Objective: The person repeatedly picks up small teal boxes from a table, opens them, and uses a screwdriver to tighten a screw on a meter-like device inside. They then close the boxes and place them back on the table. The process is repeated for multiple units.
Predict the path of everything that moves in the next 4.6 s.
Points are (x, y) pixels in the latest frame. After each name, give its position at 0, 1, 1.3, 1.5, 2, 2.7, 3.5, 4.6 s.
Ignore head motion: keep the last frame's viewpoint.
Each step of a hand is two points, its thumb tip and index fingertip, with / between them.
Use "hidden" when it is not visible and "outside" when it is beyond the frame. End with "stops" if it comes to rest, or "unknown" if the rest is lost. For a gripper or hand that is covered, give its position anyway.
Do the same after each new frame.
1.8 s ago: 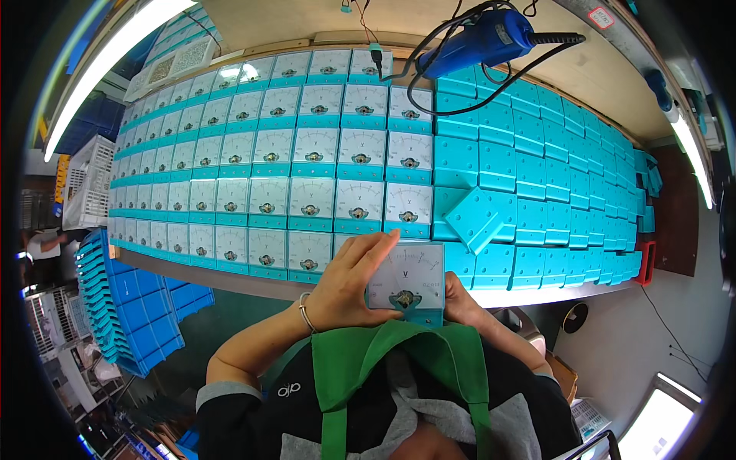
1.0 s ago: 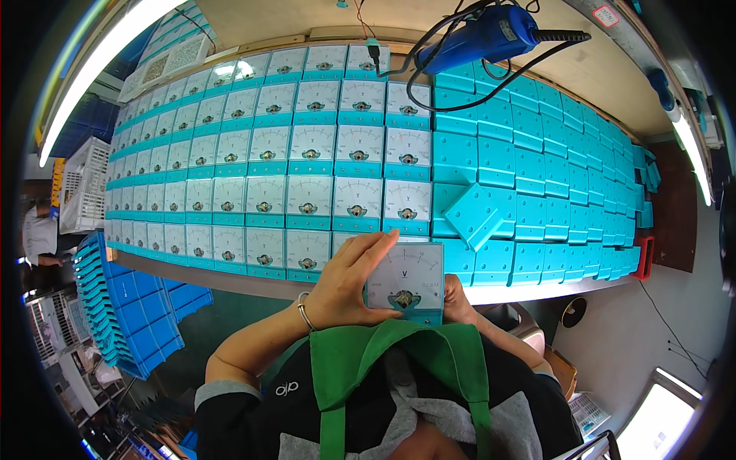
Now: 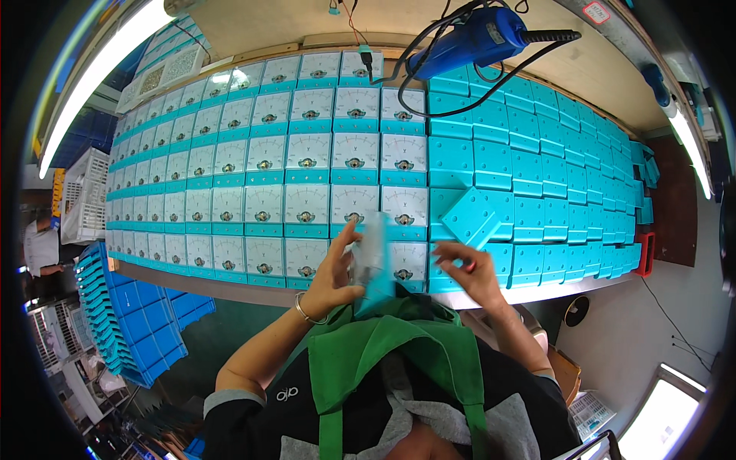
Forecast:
teal voltmeter with white dial: (373, 264) (367, 255) (370, 240) (393, 234) (374, 111) (396, 72) stops
teal plastic back cover: (470, 220) (401, 248) (386, 241) (395, 242) (380, 111) (399, 67) stops
teal voltmeter with white dial: (404, 110) (404, 110) (404, 110) (404, 110) (404, 110) (404, 110) (403, 130) (400, 124)
small red-handled screwdriver: (467, 267) (447, 254) (440, 250) (436, 248) (448, 212) (460, 203) hidden hidden
left hand: (363, 292)/(351, 226) (370, 259)/(367, 209) (390, 273)/(368, 206) (375, 253)/(365, 214) (351, 100)/(333, 88) (387, 101)/(389, 72) (378, 135)/(383, 97) (386, 139)/(388, 97)
right hand: (435, 273)/(434, 249) (413, 292)/(405, 236) (384, 295)/(401, 232) (411, 257)/(429, 213) (440, 209)/(445, 188) (456, 185)/(448, 180) (416, 137)/(419, 122) (407, 122)/(408, 102)

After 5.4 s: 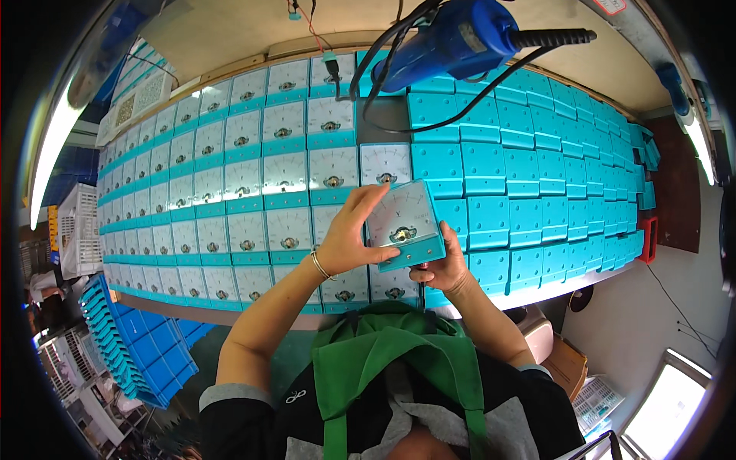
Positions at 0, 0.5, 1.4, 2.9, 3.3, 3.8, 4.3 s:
teal voltmeter with white dial: (405, 225) (388, 302) hidden (367, 278) (375, 275) (383, 231) (373, 115)
teal plastic back cover: (430, 224) (450, 237) (458, 239) (400, 272) (390, 275) (384, 237) (373, 115)
small red-handled screwdriver: (421, 271) hidden hidden hidden hidden hidden (449, 195)
left hand: (395, 255)/(387, 186) (378, 324)/(376, 249) unknown
right hand: (442, 218)/(410, 230) (450, 256)/(471, 211) (406, 340)/(403, 331) (420, 294)/(401, 251) (385, 314)/(392, 251) (395, 241)/(409, 216) (436, 195)/(436, 189)

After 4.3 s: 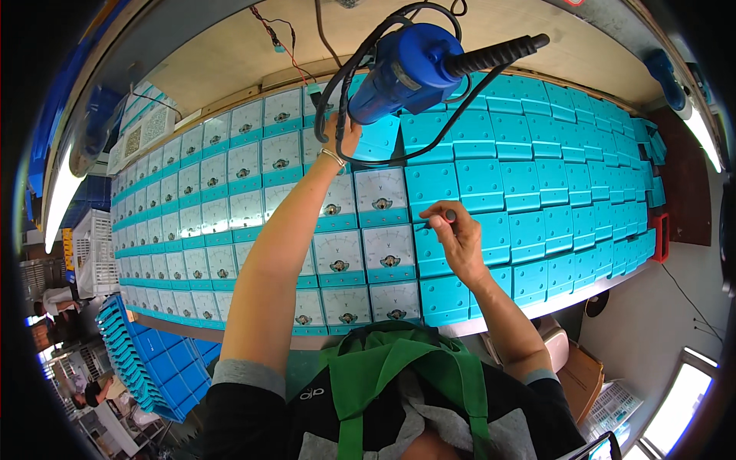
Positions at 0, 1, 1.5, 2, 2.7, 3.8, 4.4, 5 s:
small red-handled screwdriver: (445, 217) (409, 191) (403, 208) (397, 199) (396, 207) (399, 197) (427, 257) (465, 282)
left hand: (358, 122)/(352, 110) (369, 211)/(368, 170) (369, 212)/(368, 173) (372, 212)/(369, 173) (369, 214)/(368, 174) (367, 212)/(371, 172) (421, 200)/(424, 173) (395, 275)/(395, 226)
right hand: (432, 218)/(432, 212) (395, 199)/(403, 189) (381, 212)/(402, 206) (385, 207)/(389, 198) (381, 210)/(395, 203) (386, 202)/(390, 195) (419, 260)/(426, 243) (461, 253)/(454, 246)

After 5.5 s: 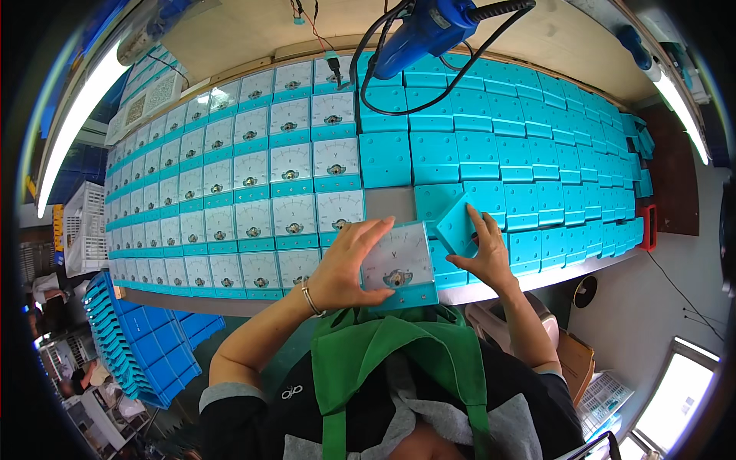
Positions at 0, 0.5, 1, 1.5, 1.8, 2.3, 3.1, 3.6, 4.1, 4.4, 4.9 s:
teal voltmeter with white dial: (398, 267) (397, 292) (398, 296) (398, 294) (395, 291) (356, 294) (376, 270) (388, 261) (392, 215) (394, 214) (395, 220)
teal plastic back cover: (459, 225) (455, 235) (455, 235) (455, 235) (455, 235) (444, 234) (398, 269) (389, 266) (392, 215) stops
small red-handled screwdriver: (475, 239) hidden hidden hidden hidden hidden hidden hidden (457, 245) (451, 259) (453, 312)
left hand: (387, 293)/(389, 220) (388, 318)/(393, 248) (390, 322)/(394, 251) (391, 319)/(393, 248) (387, 315)/(388, 243) (353, 295)/(358, 237) (380, 275)/(369, 219) (369, 274)/(363, 237) (382, 208)/(375, 178) (389, 230)/(383, 192) (397, 295)/(397, 233)
right hand: (451, 262)/(467, 208) (411, 313)/(402, 307) (410, 317)/(405, 310) (410, 318)/(408, 310) (413, 317)/(408, 307) (442, 269)/(458, 220) (399, 299)/(397, 249) (409, 254)/(413, 227) (436, 242)/(438, 222) (440, 262)/(434, 252) (459, 271)/(444, 266)

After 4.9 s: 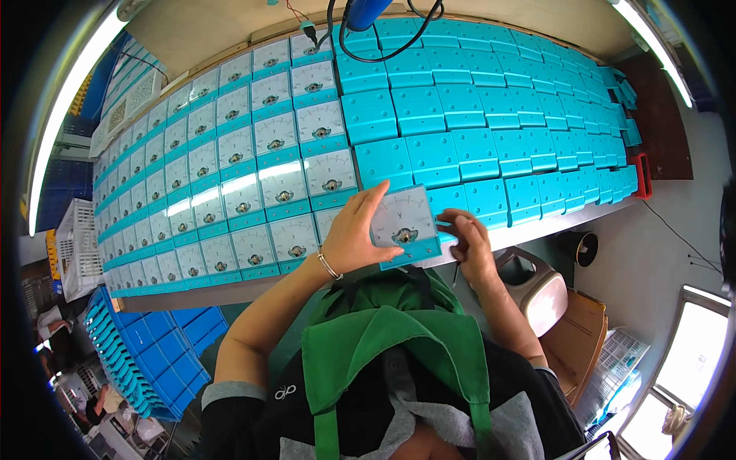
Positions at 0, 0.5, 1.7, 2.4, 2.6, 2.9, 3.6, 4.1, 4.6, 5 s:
teal voltmeter with white dial: (404, 227) (400, 235) (404, 267) (368, 267) (386, 235) (382, 241) (398, 236) (390, 233) (373, 226) (373, 226)
teal plastic back cover: hidden (457, 195) (461, 200) (453, 196) (424, 222) (414, 230) (401, 240) (390, 232) (372, 224) (372, 224)
small red-handled screwdriver: (459, 262) hidden hidden hidden hidden hidden hidden (447, 216) (380, 237) (371, 244)
left hand: (397, 251)/(388, 183) (391, 264)/(381, 188) (397, 298)/(387, 212) (359, 268)/(363, 214) (379, 235)/(373, 193) (378, 236)/(372, 196) (377, 256)/(363, 216) (374, 236)/(367, 207) (330, 254)/(325, 212) (330, 254)/(325, 212)
right hand: (458, 216)/(441, 216) (445, 224)/(463, 173) (416, 284)/(410, 282) (443, 236)/(456, 182) (436, 244)/(423, 205) (426, 251)/(407, 221) (415, 229)/(413, 203) (428, 221)/(426, 200) (364, 246)/(372, 232) (363, 249)/(366, 235)

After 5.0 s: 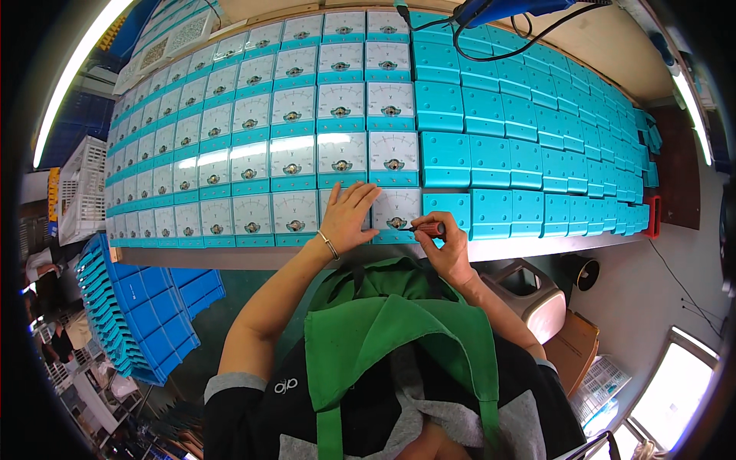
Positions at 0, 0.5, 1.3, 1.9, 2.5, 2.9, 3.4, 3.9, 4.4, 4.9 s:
teal voltmeter with white dial: (393, 159) (393, 159) (393, 159) (393, 159) (393, 159) (393, 159) (393, 157) (416, 169) (411, 198) (421, 233)
small red-handled screwdriver: (427, 229) (430, 224) (412, 237) (414, 234) (414, 230) (432, 214) (457, 172) (458, 210) hidden hidden
right hand: (417, 233)/(424, 219) (421, 226)/(433, 215) (395, 241)/(401, 226) (394, 237)/(409, 225) (399, 233)/(405, 223) (426, 216)/(433, 203) (444, 172)/(458, 158) (461, 171)/(437, 179) (453, 200)/(464, 159) (425, 262)/(416, 253)

